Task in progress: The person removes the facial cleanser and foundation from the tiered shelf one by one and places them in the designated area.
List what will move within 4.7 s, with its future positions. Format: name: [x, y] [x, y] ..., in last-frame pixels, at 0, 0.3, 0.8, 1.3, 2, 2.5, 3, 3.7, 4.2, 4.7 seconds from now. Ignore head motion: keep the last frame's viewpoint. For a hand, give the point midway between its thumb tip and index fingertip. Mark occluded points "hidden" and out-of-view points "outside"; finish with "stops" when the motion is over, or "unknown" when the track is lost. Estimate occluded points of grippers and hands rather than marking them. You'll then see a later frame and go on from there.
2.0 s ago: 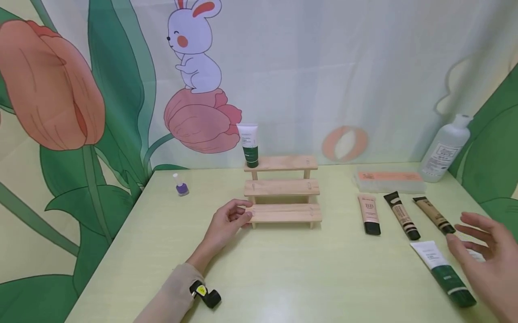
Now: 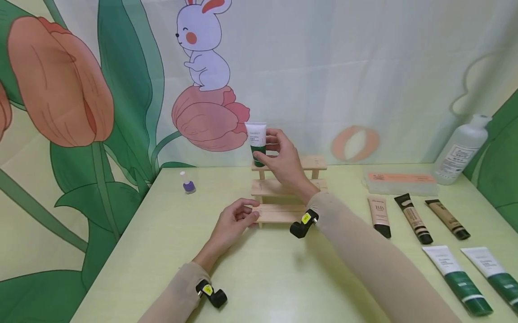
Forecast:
white and green facial cleanser tube: [257, 144] [258, 144] [275, 138] [333, 133] [410, 150] [422, 179] [423, 217] [418, 244] [402, 272] [401, 278]
right hand: [259, 145] [258, 146] [273, 139] [326, 135] [397, 151] [410, 177] [410, 209] [405, 223] [388, 242] [386, 245]

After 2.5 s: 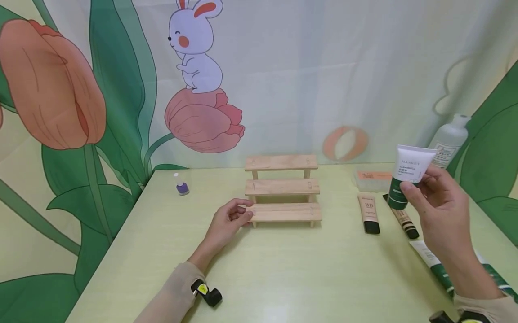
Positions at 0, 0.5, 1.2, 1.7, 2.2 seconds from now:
white and green facial cleanser tube: [407, 176] [409, 212] [405, 239] [391, 266] [390, 272]
right hand: [395, 174] [396, 205] [392, 219] [377, 238] [375, 240]

